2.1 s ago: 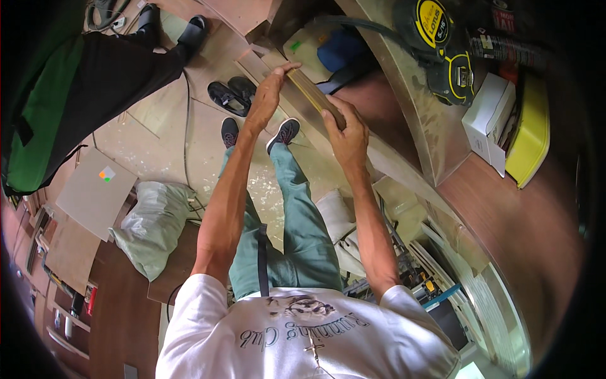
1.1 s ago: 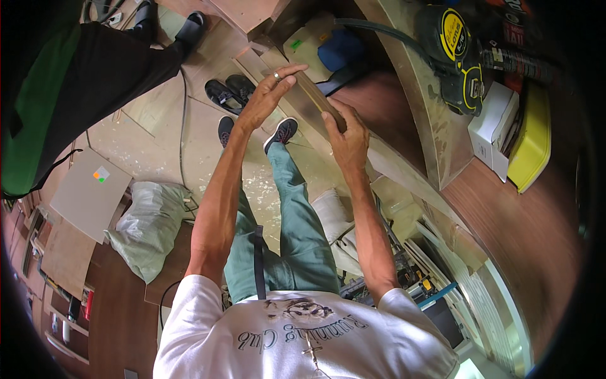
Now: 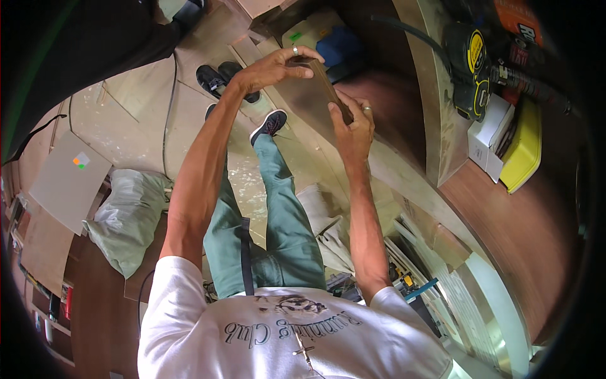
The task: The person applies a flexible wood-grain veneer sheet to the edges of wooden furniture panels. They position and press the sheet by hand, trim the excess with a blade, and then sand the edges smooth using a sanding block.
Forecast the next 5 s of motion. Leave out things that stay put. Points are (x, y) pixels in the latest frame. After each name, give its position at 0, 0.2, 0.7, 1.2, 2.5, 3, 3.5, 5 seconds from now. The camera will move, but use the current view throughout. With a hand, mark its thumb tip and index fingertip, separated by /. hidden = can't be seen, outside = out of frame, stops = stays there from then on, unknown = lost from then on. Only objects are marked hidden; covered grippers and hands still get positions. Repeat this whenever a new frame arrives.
wood-grain panel with one white face: (309, 97) (310, 97) (310, 98) (308, 99) (314, 107) (311, 107) (320, 109) (323, 114)
right hand: (333, 107)/(339, 95) (334, 106)/(340, 93) (333, 107)/(340, 94) (331, 107)/(339, 93) (345, 130)/(352, 119) (344, 128)/(351, 117) (360, 162)/(371, 149) (362, 176)/(371, 167)

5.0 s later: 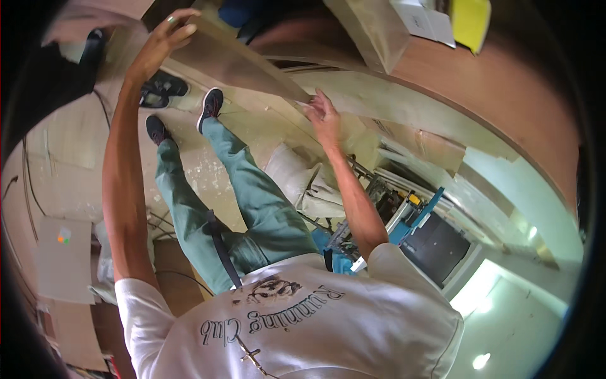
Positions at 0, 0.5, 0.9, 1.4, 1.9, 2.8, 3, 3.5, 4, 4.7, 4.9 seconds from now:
wood-grain panel with one white face: (237, 63) (252, 69) (255, 65) (254, 64) (256, 67) (258, 77) (236, 62) (240, 67) (246, 68) (219, 54) (239, 60)
left hand: (201, 29)/(206, 17) (193, 27)/(200, 16) (187, 25)/(194, 12) (184, 29)/(192, 16) (187, 24)/(192, 19) (183, 31)/(187, 26) (183, 31)/(187, 27) (168, 37)/(189, 28) (185, 33)/(191, 30) (183, 31)/(191, 28) (192, 31)/(197, 28)
right hand: (311, 108)/(317, 95) (310, 103)/(307, 101) (305, 104)/(312, 97) (304, 105)/(309, 99) (305, 109)/(308, 102) (218, 28)/(232, 9) (277, 66)/(289, 50) (180, 10)/outside outside (228, 28)/(243, 10) (193, 8)/outside

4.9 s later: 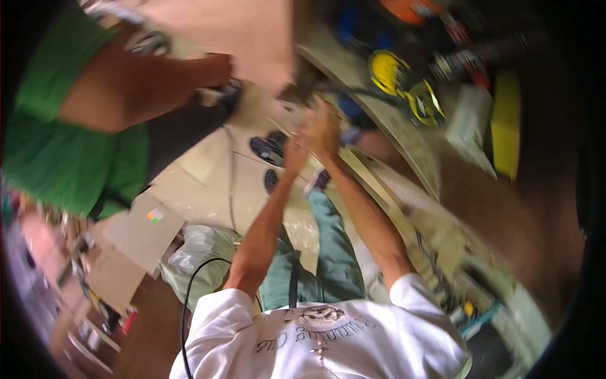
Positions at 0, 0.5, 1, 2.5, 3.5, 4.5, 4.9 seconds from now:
wood-grain panel with one white face: (339, 163) (317, 163) (321, 182) (69, 173) (18, 163) (18, 170) (28, 162)
left hand: (309, 132)/(312, 128) (293, 133)/(289, 123) (146, 261)/(140, 249) (45, 288)/(44, 284) (47, 216)/(49, 215) (18, 180)/(19, 176) (19, 181)/(21, 177)
right hand: (310, 118)/(322, 100) (343, 167)/(349, 147) (344, 186)/(344, 167) (69, 170)/(69, 160) (15, 157)/(15, 155) (16, 162)/(16, 160) (21, 125)/(23, 124)

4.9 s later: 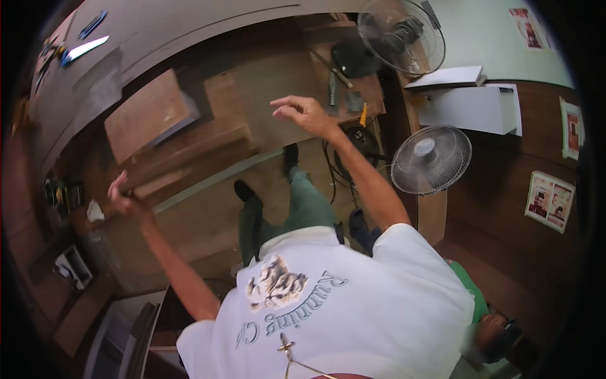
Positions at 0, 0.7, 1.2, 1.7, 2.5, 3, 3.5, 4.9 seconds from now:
wood-grain panel with one white face: (189, 175) (189, 200) (199, 179) (192, 174) (192, 181) (195, 180) (187, 187) (180, 190)
long metal file with pale handle: (330, 67) (322, 65) (324, 45) (312, 53) (281, 115) (222, 128) (157, 153) (79, 189)
left hand: (115, 188)/(121, 178) (106, 226)/(115, 225) (112, 214)/(120, 211) (119, 202)/(125, 197) (116, 197)/(125, 195) (117, 196)/(126, 192) (117, 196)/(126, 193) (122, 200)/(127, 183)
right hand: (282, 111)/(275, 108) (336, 79)/(337, 73) (329, 70)/(331, 66) (232, 144)/(219, 127) (232, 162)/(231, 149) (197, 180)/(196, 166) (161, 198)/(159, 186) (99, 225)/(96, 214)

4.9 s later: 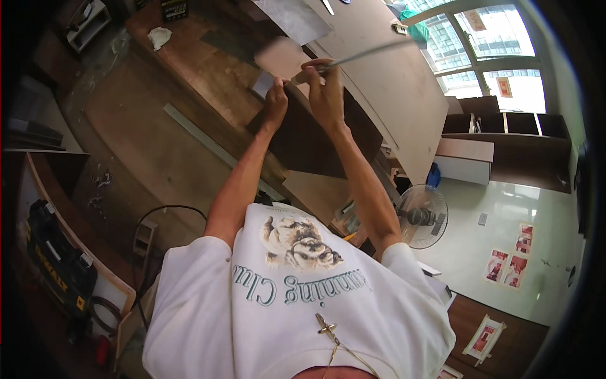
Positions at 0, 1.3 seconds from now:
long metal file with pale handle: (348, 59) (396, 119)
right hand: (308, 70)/(312, 66) (360, 127)/(364, 126)

